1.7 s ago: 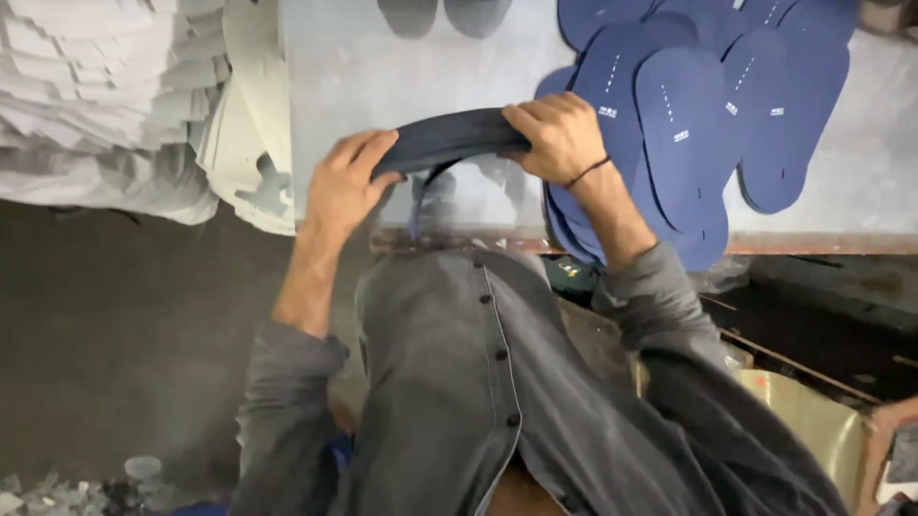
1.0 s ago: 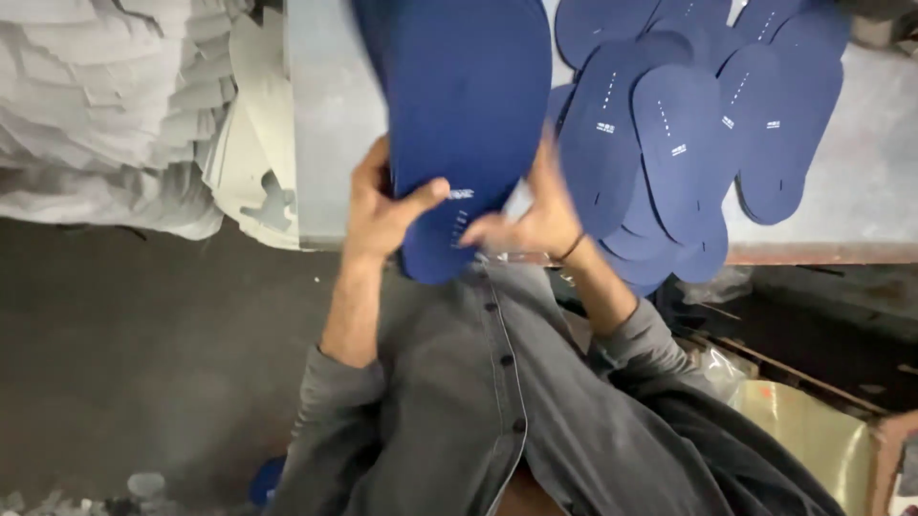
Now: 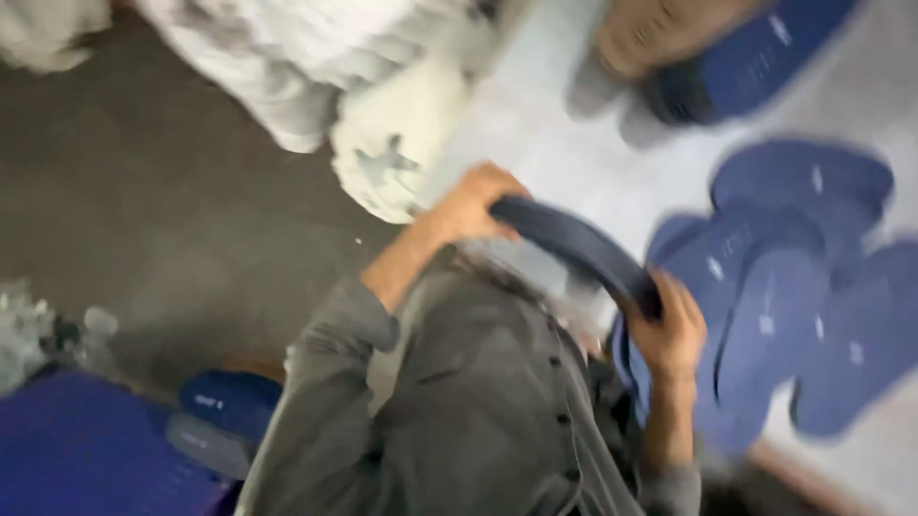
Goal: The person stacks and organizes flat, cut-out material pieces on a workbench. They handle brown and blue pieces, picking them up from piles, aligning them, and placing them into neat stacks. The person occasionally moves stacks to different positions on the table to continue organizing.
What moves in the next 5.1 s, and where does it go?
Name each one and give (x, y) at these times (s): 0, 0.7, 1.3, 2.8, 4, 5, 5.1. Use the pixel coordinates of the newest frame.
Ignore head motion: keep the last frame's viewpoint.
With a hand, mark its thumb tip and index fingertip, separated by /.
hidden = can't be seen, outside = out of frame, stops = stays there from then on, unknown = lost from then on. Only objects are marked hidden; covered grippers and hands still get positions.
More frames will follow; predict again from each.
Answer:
bunch of blue insoles: (581, 247) (572, 240) (556, 254) (683, 92) hidden hidden hidden
bunch of blue insoles: (732, 322) (732, 322) (732, 322) (732, 322) (780, 336) (738, 295) (749, 307)
left hand: (514, 242)/(524, 200) (522, 256)/(514, 199) (504, 224)/(499, 162) (514, 246)/(512, 234) (724, 320)/(692, 297) (617, 240)/(609, 206) (620, 248)/(615, 210)
right hand: (620, 291)/(651, 271) (603, 279)/(652, 268) (603, 295)/(658, 268) (722, 118)/(719, 120) (833, 351)/(839, 336) (858, 404)/(870, 386) (844, 399)/(851, 397)

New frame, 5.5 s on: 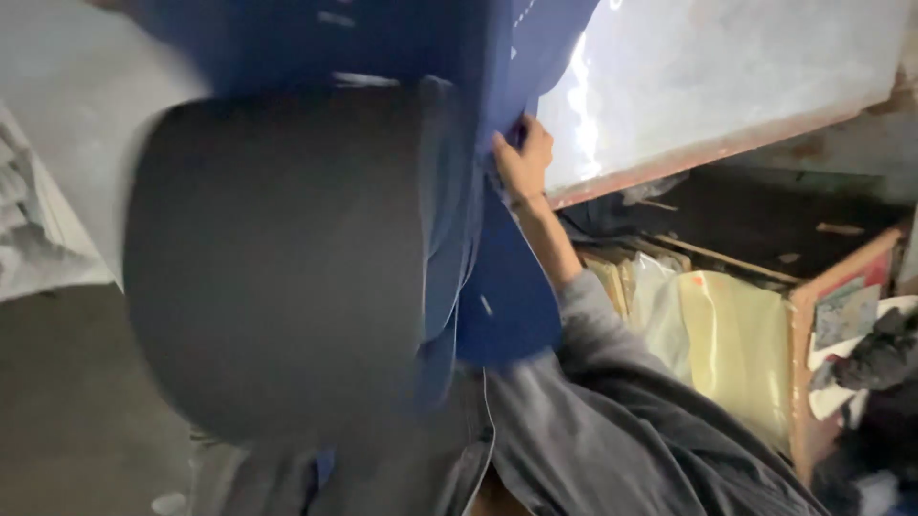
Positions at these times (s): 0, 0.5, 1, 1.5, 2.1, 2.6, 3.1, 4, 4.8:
bunch of blue insoles: (359, 186) (467, 129) (475, 133) (376, 129) (396, 204) (366, 189) (382, 202) (393, 204) (371, 218)
left hand: (364, 155)/(347, 107) (443, 142)/(409, 94) (431, 215)/(323, 57) (364, 162)/(367, 135) (372, 221)/(370, 178) (342, 236)/(270, 195) (364, 240)/(318, 183) (373, 213)/(344, 167) (350, 239)/(275, 200)
right hand: (494, 134)/(521, 117) (480, 147)/(480, 131) (476, 176)/(478, 126) (445, 223)/(462, 151) (459, 206)/(428, 165) (470, 233)/(481, 174) (456, 190)/(433, 134) (497, 164)/(493, 97) (476, 226)/(497, 145)

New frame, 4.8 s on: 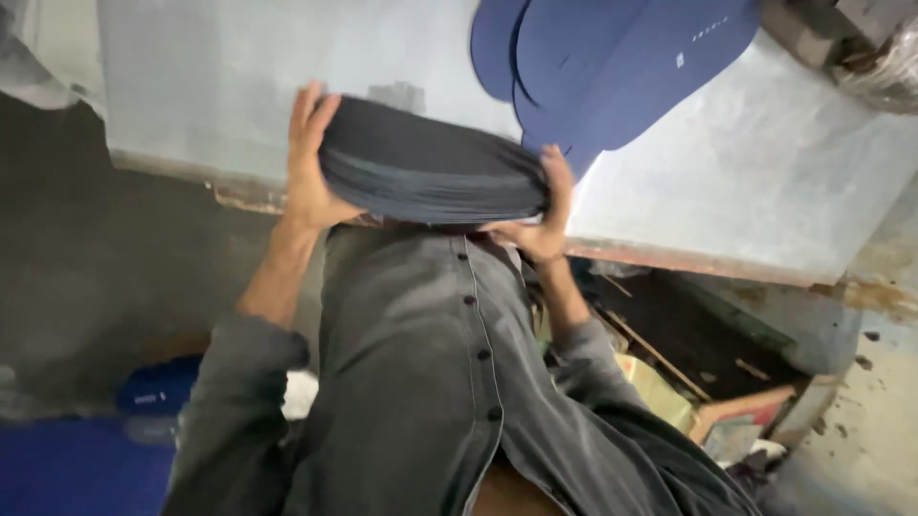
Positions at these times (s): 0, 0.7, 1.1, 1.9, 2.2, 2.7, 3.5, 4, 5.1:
bunch of blue insoles: (433, 166) (416, 156) (418, 172) outside outside outside hidden hidden hidden
small bunch of blue insoles: (602, 64) (602, 64) (602, 64) (602, 64) (597, 28) (724, 3) (603, 102) (612, 171) (632, 221)
left hand: (374, 175)/(320, 96) (358, 175)/(346, 116) (348, 153)/(337, 91) (295, 140)/(273, 116) (284, 173)/(267, 155) outside (487, 85)/(467, 55) (499, 156)/(501, 122) (495, 198)/(507, 190)
right hand: (499, 221)/(554, 157) (494, 191)/(510, 139) (499, 180)/(514, 143) unknown

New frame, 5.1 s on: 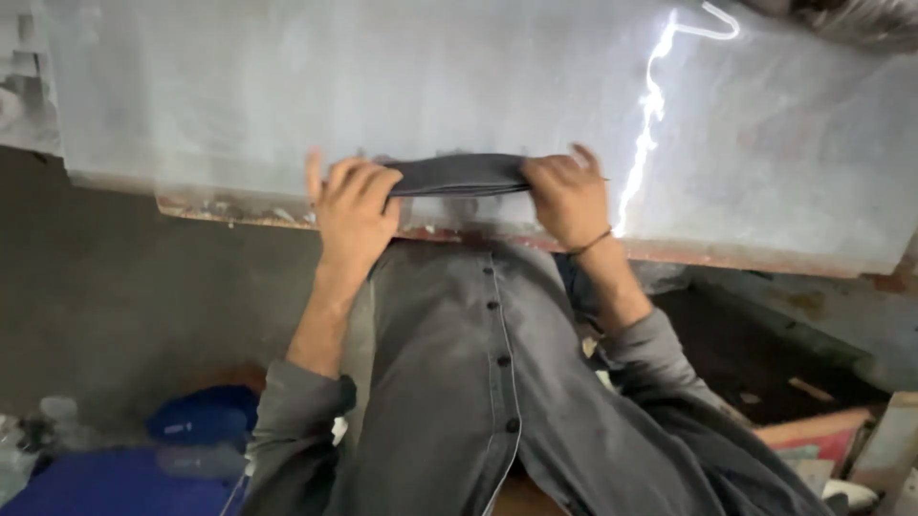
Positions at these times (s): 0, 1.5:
small bunch of blue insoles: (459, 175) outside
left hand: (391, 190)/(393, 177) (159, 208)/(145, 194)
right hand: (536, 172)/(522, 157) outside

